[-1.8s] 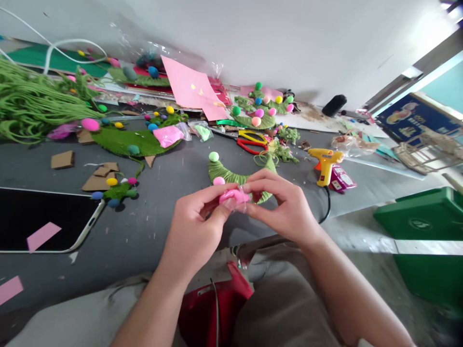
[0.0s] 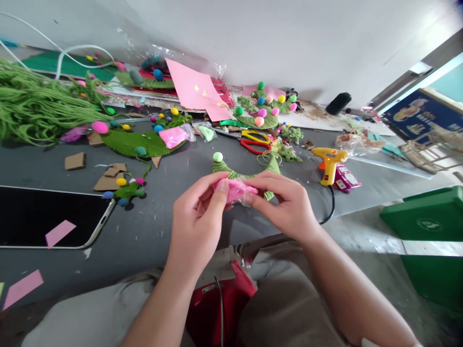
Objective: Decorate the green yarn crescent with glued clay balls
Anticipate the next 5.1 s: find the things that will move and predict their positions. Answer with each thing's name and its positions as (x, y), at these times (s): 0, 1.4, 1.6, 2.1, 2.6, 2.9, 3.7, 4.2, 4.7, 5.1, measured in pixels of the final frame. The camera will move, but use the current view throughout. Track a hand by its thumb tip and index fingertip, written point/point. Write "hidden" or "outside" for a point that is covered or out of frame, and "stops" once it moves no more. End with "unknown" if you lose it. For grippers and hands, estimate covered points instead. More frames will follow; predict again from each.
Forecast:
plastic bag of pink clay: (236, 192) (233, 191) (237, 194) (212, 181) (162, 169) stops
plastic bag of light green clay: (207, 132) (207, 132) (207, 132) (207, 132) (207, 132) (207, 132) (200, 131) (212, 152) (227, 194) (229, 200)
small pinkish clay lump: hidden hidden hidden (276, 170) (250, 195) (240, 183) (210, 179) (213, 177) (219, 177) (223, 179)
left hand: (234, 180)/(232, 175) (225, 178)/(233, 180) (235, 182)/(236, 183) (203, 172)/(207, 172) (207, 183)/(198, 160) (234, 182)/(235, 172) (206, 172)/(202, 169) (204, 163)/(199, 159) (226, 177)/(234, 192) (229, 183)/(228, 201)
right hand: (243, 197)/(238, 184) (245, 189)/(239, 180) (241, 194)/(237, 186) (271, 167)/(272, 175) (245, 184)/(246, 203) (239, 185)/(234, 181) (198, 128)/(213, 126) (213, 166)/(221, 153) (242, 183)/(233, 162) (241, 190)/(246, 190)

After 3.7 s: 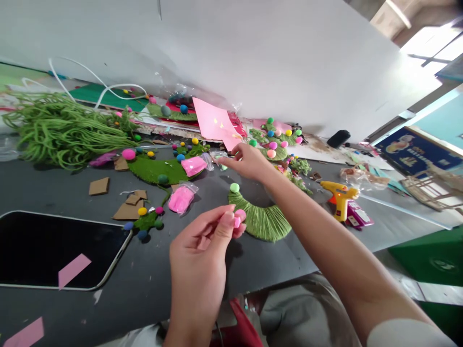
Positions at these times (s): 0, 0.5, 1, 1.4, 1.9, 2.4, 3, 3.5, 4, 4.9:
plastic bag of light green clay: (221, 162) (242, 191) (256, 236) (255, 242) (245, 237) (258, 231) (256, 230) (260, 224) (259, 230) (262, 221)
small pinkish clay lump: (239, 218) (242, 217) (247, 216) (249, 217) (249, 219) hidden hidden hidden (245, 231) (236, 220)
left hand: (236, 212)/(230, 206) (239, 205)/(225, 194) (257, 219)/(260, 232) (255, 222)/(253, 240) (252, 214)/(249, 229) (268, 240)/(261, 213) (267, 236)/(260, 223) (271, 236)/(265, 220) (272, 237)/(256, 225) (260, 228)/(246, 213)
right hand: (219, 159)/(232, 156) (242, 204)/(248, 190) (271, 225)/(262, 202) (269, 232)/(275, 232) (274, 244)/(278, 247) (274, 227)/(270, 219) (266, 249)/(258, 220) (262, 236)/(260, 219) (263, 243)/(257, 225) (283, 216)/(279, 204)

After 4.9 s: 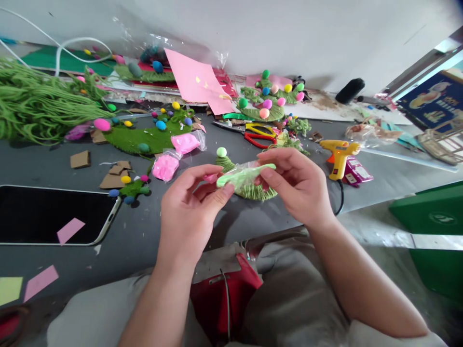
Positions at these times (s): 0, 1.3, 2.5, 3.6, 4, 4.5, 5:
plastic bag of light green clay: (239, 177) (182, 187) stops
small pinkish clay lump: (211, 178) (221, 171) (238, 179) (268, 163) (247, 178) (247, 182) (247, 186)
small light green clay piece: (268, 168) (249, 180) (246, 176) (262, 161) (259, 168) (256, 176) (253, 182)
left hand: (236, 184)/(222, 171) (238, 191)/(227, 154) (222, 175)/(244, 170) (171, 160)/(243, 162) (193, 161)/(256, 171) (256, 180)/(248, 170) (246, 177)/(240, 174)
right hand: (260, 170)/(259, 160) (261, 177)/(249, 170) (243, 180)/(235, 171) (269, 166)/(259, 159) (252, 180)/(246, 173) (247, 190)/(248, 174) (245, 196)/(244, 182)

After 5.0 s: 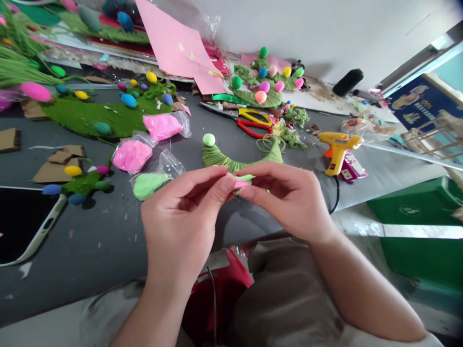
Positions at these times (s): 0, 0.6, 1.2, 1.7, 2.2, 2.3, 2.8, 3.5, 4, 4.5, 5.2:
small pinkish clay lump: (239, 182) (234, 168) (244, 176) (238, 181) (244, 164) (243, 174) (243, 171) (247, 175) (247, 183) (245, 187) (245, 182)
small light green clay piece: (246, 178) (254, 172) hidden hidden hidden hidden hidden hidden hidden hidden hidden
left hand: (238, 171)/(230, 167) (232, 176)/(228, 159) (246, 181)/(230, 168) (255, 189)/(231, 159) (252, 194)/(226, 156) (257, 198)/(228, 154) (246, 191)/(226, 164) (248, 196)/(231, 172) (253, 199)/(238, 177) (263, 201)/(238, 167) (260, 200)/(234, 168)
right hand: (235, 196)/(235, 177) (250, 175)/(251, 167) (244, 169)/(247, 169) (237, 187)/(229, 173) (252, 166)/(251, 141) (240, 182)/(236, 152) (253, 160)/(250, 156) (249, 167)/(250, 159) (243, 179)/(244, 179) (236, 190)/(234, 187) (236, 185)/(237, 184)

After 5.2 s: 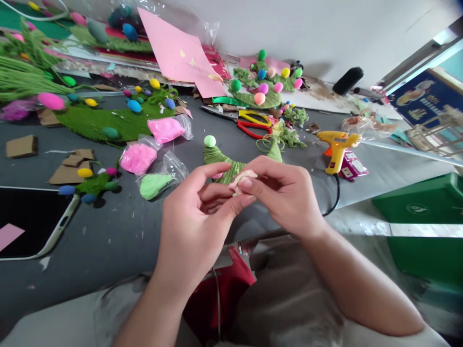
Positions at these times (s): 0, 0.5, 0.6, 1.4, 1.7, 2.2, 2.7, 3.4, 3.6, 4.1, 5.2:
small pinkish clay lump: (243, 180) (242, 185) (243, 183) (244, 184) (243, 185) (241, 201) (240, 180) (256, 182) (233, 183) (243, 182) (245, 171)
left hand: (257, 197)/(233, 167) (256, 198)/(232, 164) (252, 195)/(232, 171) (253, 196)/(236, 171) (256, 204)/(236, 165) (250, 185)/(231, 175) (181, 151)/(228, 158) (165, 147)/(223, 154) (178, 148)/(234, 154) (255, 185)/(247, 177) (236, 176)/(231, 171)
right hand: (234, 183)/(236, 183) (236, 190)/(233, 181) (237, 183)/(238, 182) (244, 185)/(242, 186) (242, 196)/(237, 174) (231, 216)/(234, 204) (295, 227)/(235, 160) (246, 190)/(245, 175) (232, 187)/(229, 176) (243, 190)/(235, 174) (267, 163)/(267, 157)

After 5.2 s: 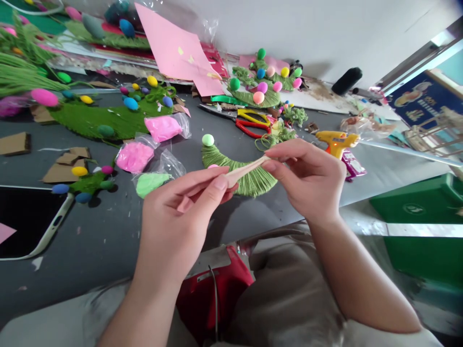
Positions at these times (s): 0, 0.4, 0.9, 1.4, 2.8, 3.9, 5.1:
small pinkish clay lump: (244, 171) (237, 185) (244, 165) (246, 172) (245, 179) (245, 173) (249, 175)
left hand: (234, 175)/(229, 170) (254, 193)/(236, 170) (240, 177)/(228, 163) (242, 178)/(234, 175) (267, 205)/(249, 169) (250, 189)/(246, 182) (254, 191)/(254, 186)
right hand: (266, 163)/(266, 156) (240, 191)/(227, 175) (264, 165)/(267, 153) (250, 166)/(249, 162) (243, 181)/(244, 145) (250, 165)/(248, 155) (262, 153)/(260, 153)

